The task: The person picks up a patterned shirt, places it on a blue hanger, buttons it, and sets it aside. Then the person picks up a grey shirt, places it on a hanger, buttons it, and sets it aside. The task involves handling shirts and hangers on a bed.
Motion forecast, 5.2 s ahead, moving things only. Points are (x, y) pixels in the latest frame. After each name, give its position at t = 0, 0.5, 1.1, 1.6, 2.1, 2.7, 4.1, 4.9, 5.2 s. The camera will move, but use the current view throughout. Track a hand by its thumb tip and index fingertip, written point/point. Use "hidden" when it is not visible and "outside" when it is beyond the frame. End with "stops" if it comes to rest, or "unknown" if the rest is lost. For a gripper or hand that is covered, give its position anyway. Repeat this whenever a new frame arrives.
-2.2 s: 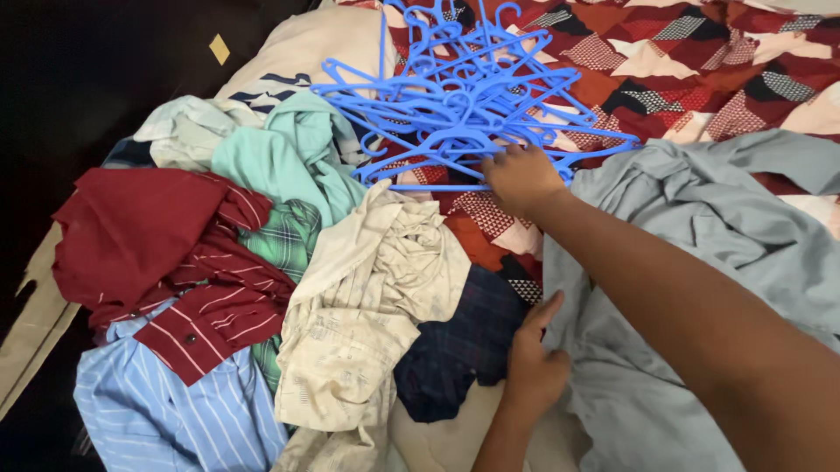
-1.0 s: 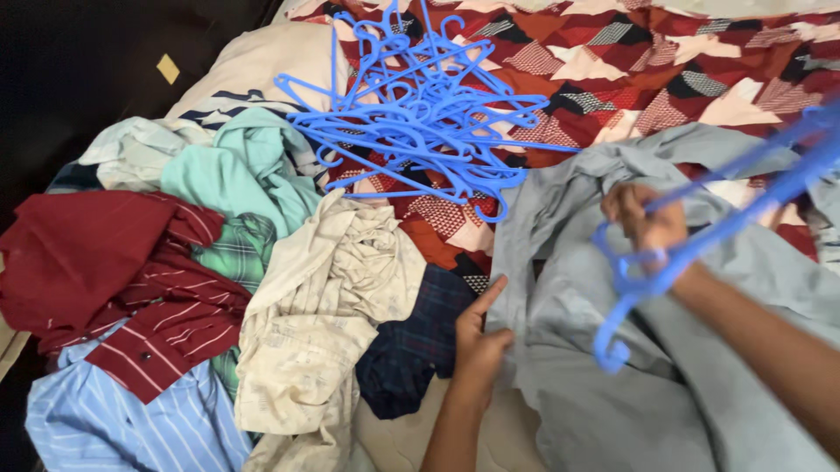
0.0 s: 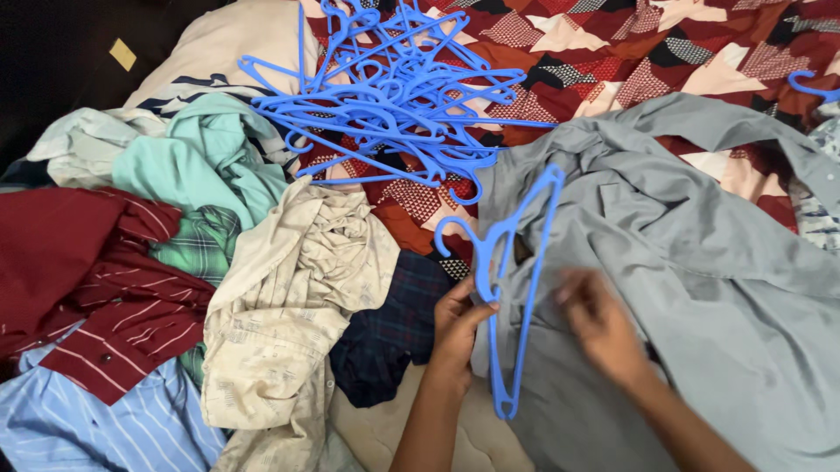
blue plastic hanger: (509, 269) (524, 257) (569, 257) (563, 259) (593, 271) (505, 225) (499, 217) stops
grey button-up shirt: (663, 275) (667, 278) (672, 277) (661, 272) (688, 287) (669, 293) (665, 279) (674, 279) (669, 275)
left hand: (500, 306)/(497, 271) (479, 285)/(470, 261) (496, 304)/(511, 270) (501, 306)/(500, 265) (496, 307)/(511, 262) (495, 312)/(494, 340) (502, 294)/(510, 260) (527, 334)/(542, 330) (510, 347)/(522, 347)
right hand: (559, 305)/(559, 274) (555, 375)/(578, 303) (605, 334)/(617, 284) (608, 345)/(618, 296) (644, 356)/(639, 309) (531, 279)/(545, 244) outside outside/(649, 460) (594, 333)/(585, 329)

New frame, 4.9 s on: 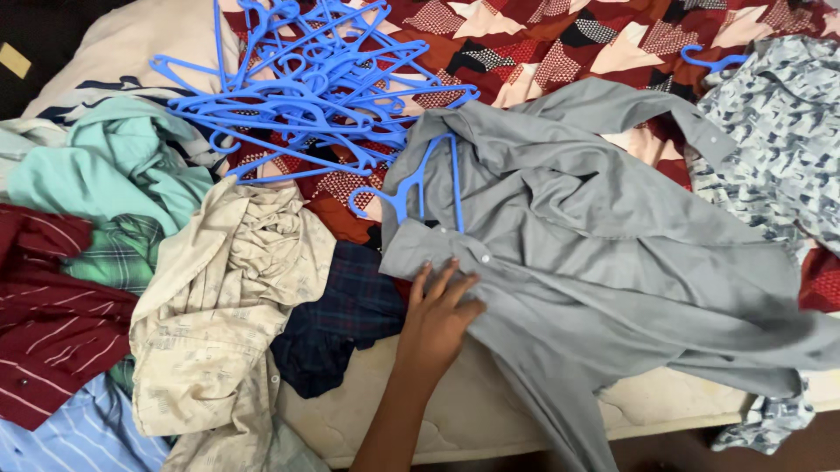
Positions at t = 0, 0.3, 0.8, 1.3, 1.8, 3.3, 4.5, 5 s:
blue plastic hanger: (420, 197) (420, 197) (420, 197) (420, 197) (379, 226) (320, 278) stops
grey button-up shirt: (591, 249) (586, 246) (569, 242) (578, 251) (592, 265) (536, 281) (530, 261) (533, 265)
left hand: (465, 314)/(479, 308) (451, 329)/(463, 328) (450, 345)/(472, 325) (475, 244)/(484, 196) (424, 226)/(424, 224) (404, 326)/(386, 293) (424, 311)/(411, 291) (448, 306)/(441, 311)
right hand: (594, 431)/(582, 416) (527, 306)/(519, 303) (479, 140)/(483, 126) (511, 268)/(515, 245) (786, 193)/(793, 180) (555, 352)/(548, 327) (527, 303)/(535, 277) (494, 315)/(494, 290)

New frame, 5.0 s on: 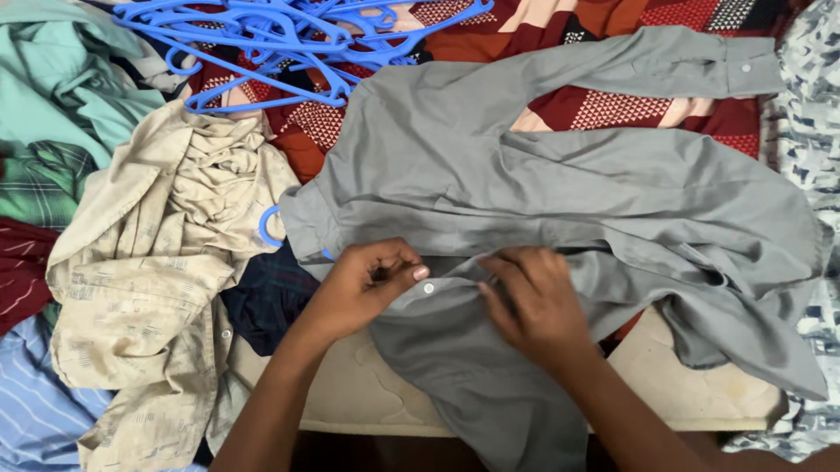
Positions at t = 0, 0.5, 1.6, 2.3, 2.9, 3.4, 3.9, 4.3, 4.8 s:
grey button-up shirt: (538, 229) (542, 239) (551, 255) (534, 251) (515, 252) stops
left hand: (425, 275)/(418, 279) (442, 295)/(421, 294) (363, 289)/(354, 288) (386, 259)/(383, 248) (410, 246)/(405, 240) (409, 262)/(411, 255) (412, 266)/(416, 260) (404, 258)/(412, 252) (409, 287)/(411, 266)
right hand: (483, 288)/(484, 259) (460, 323)/(484, 299) (782, 298)/(785, 280) (429, 309)/(419, 287) (426, 288)/(411, 275) (420, 284)/(416, 275) (418, 279)/(418, 272) (420, 280)/(419, 271) (420, 277)/(422, 265)

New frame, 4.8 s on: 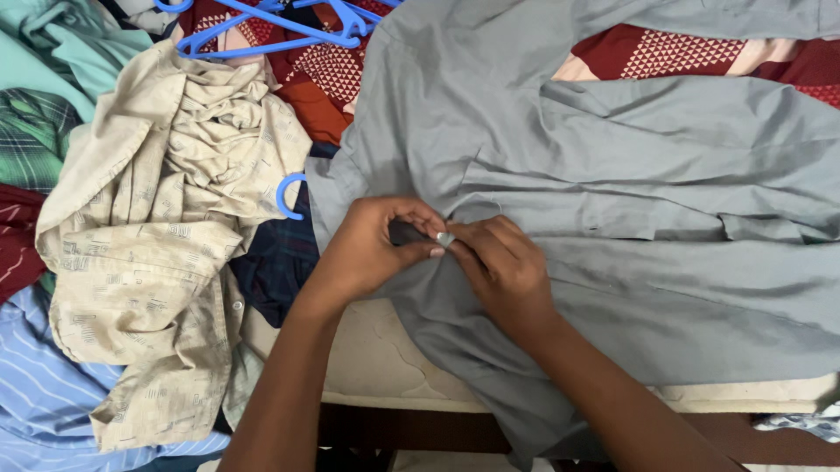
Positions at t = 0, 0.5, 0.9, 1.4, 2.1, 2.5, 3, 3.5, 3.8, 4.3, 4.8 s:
left hand: (438, 254)/(440, 231) (447, 259)/(439, 230) (445, 247)/(453, 233) (408, 251)/(415, 243) (380, 248)/(386, 223) (472, 221)/(485, 207) (466, 212)/(467, 211) (468, 216)/(465, 214) (469, 218)/(469, 213) (477, 217)/(476, 217) (476, 214)/(481, 213)
right hand: (451, 243)/(455, 231) (454, 244)/(459, 240) (459, 248)/(463, 246) (472, 247)/(469, 234) (550, 233)/(575, 223) (523, 249)/(515, 237) (481, 226)/(485, 214) (493, 226)/(481, 214) (484, 240)/(491, 226) (493, 231)/(493, 223) (492, 229)/(490, 219)

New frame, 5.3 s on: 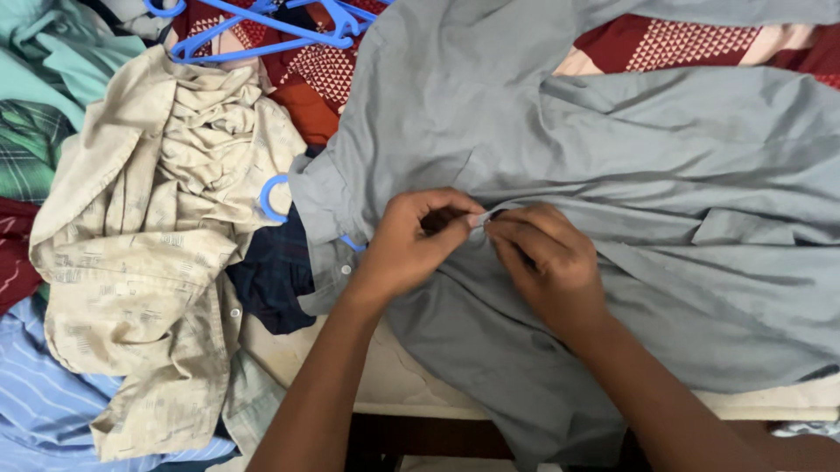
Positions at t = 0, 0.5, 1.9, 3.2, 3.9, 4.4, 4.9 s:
left hand: (474, 222)/(481, 218) (477, 239)/(484, 223) (460, 254)/(468, 231) (492, 245)/(476, 232) (490, 248)/(486, 238) (521, 230)/(534, 218) (531, 216)/(525, 211)
right hand: (493, 234)/(496, 222) (499, 240)/(498, 224) (522, 236)/(529, 212) (608, 251)/(592, 227) outside (551, 239)/(558, 228) (548, 242)/(553, 228)

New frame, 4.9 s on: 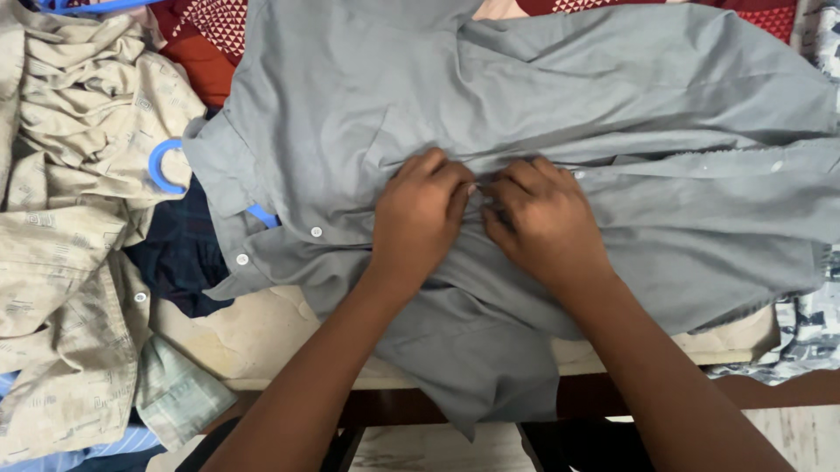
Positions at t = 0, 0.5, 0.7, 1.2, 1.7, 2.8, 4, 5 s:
left hand: (471, 184)/(465, 179) (459, 181)/(460, 184) (462, 181)/(464, 186) (466, 190)/(468, 186) (461, 199)/(471, 187) (473, 217)/(463, 204) (486, 202)/(486, 175) (497, 207)/(489, 189)
right hand: (491, 211)/(495, 196) (484, 223)/(485, 210) (480, 215)/(482, 201) (482, 214)/(484, 195) (480, 208)/(487, 193) (495, 202)/(506, 199) (518, 225)/(524, 214) (510, 225)/(509, 211)

